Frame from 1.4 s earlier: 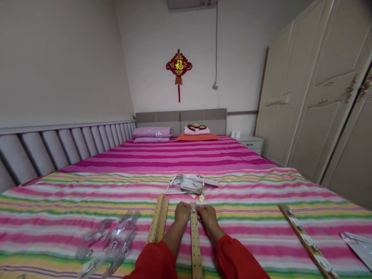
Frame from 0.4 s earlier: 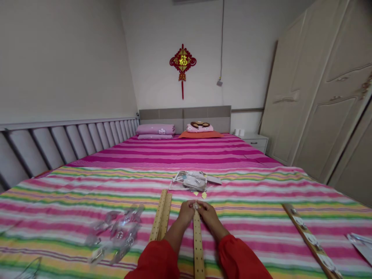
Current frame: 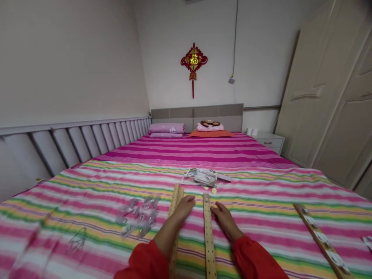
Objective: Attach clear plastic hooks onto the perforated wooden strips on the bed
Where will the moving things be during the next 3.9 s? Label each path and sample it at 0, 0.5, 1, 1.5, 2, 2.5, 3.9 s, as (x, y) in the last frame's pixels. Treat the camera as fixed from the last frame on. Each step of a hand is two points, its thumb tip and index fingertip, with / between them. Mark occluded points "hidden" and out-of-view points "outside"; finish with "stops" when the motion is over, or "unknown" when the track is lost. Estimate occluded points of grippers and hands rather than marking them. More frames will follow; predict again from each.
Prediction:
clear plastic adhesive hook: hidden hidden (139, 235) (140, 243) (171, 259) (187, 264) outside
left hand: (194, 201)/(196, 197) (140, 232)/(139, 227) (141, 237)/(142, 240) (141, 244)/(142, 240) (157, 278)/(165, 264) (181, 276)/(182, 273) outside
right hand: (210, 206)/(212, 200) (218, 232)/(219, 234) (215, 261)/(215, 265) (187, 275)/outside outside (208, 278)/(206, 260) outside

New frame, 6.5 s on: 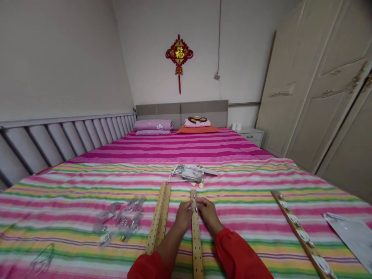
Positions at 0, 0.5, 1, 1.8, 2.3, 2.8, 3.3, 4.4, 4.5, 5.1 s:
clear plastic adhesive hook: hidden hidden hidden (122, 228) (125, 238) (130, 255) outside outside outside outside
right hand: (197, 204)/(195, 201) (195, 211)/(193, 203) (200, 222)/(200, 215) (211, 269)/(211, 258) (211, 270)/(211, 260) outside/(202, 272) outside outside outside outside

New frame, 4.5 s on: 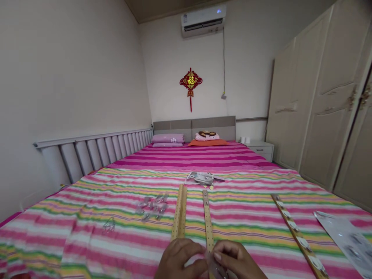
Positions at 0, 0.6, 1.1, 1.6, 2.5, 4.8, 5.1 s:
clear plastic adhesive hook: (214, 264) (212, 253) (212, 253) (209, 238) (208, 213) stops
left hand: (205, 264)/(208, 262) (197, 244)/(208, 241) (205, 242)/(203, 245) (208, 225)/(206, 230) (204, 209)/(204, 210) (206, 212)/(207, 214) (177, 224)/(178, 222)
right hand: (215, 253)/(216, 263) (215, 244)/(220, 256) (216, 242)/(219, 255) (212, 226)/(216, 237) (210, 209)/(213, 214) (214, 225)/(217, 221) (220, 235)/(222, 231)

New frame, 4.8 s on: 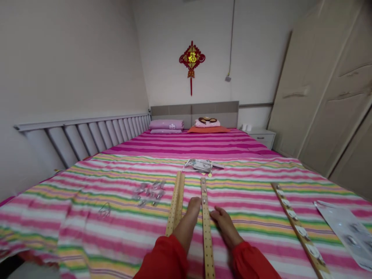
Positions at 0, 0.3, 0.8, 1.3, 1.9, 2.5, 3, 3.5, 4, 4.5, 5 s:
clear plastic adhesive hook: hidden hidden (151, 204) (153, 206) (190, 228) (213, 237) (215, 238) (208, 217) (207, 211) (206, 213) (207, 214)
left hand: (204, 199)/(204, 201) (173, 210)/(175, 208) (156, 203)/(155, 208) (153, 206)/(151, 211) (188, 227)/(183, 233) (203, 245)/(208, 248) (214, 247)/(215, 248) (207, 212)/(205, 215) (203, 209)/(203, 211) (203, 210)/(201, 210) (205, 216)/(206, 207)
right hand: (211, 212)/(214, 207) (217, 222)/(218, 217) (217, 226)/(219, 220) (217, 225)/(219, 219) (214, 230)/(211, 233) (223, 244)/(218, 251) (218, 238)/(218, 246) (210, 213)/(212, 219) (209, 208)/(213, 214) unknown

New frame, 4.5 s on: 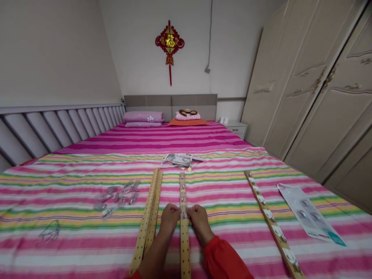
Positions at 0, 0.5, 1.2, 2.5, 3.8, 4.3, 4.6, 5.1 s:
clear plastic adhesive hook: hidden hidden (100, 213) (141, 218) (186, 262) (185, 250) (184, 234) (185, 232)
left hand: (181, 209)/(178, 210) (182, 215)/(184, 205) (110, 214)/(110, 214) (141, 230)/(144, 225) (183, 276)/(181, 272) (181, 245)/(179, 250) (180, 232)/(179, 234) (180, 231)/(180, 232)

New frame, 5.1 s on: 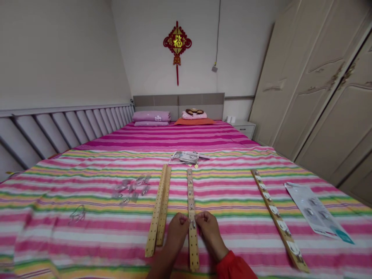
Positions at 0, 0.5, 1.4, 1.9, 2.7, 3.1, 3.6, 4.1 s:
clear plastic adhesive hook: hidden hidden hidden (126, 192) (163, 212) (187, 260) (193, 258) (194, 249)
left hand: (188, 220)/(188, 221) (189, 225)/(192, 215) (130, 207)/(134, 201) (130, 198)/(134, 197) (157, 213)/(153, 212) (183, 248)/(179, 245) (190, 240)/(187, 235) (187, 240)/(188, 236)

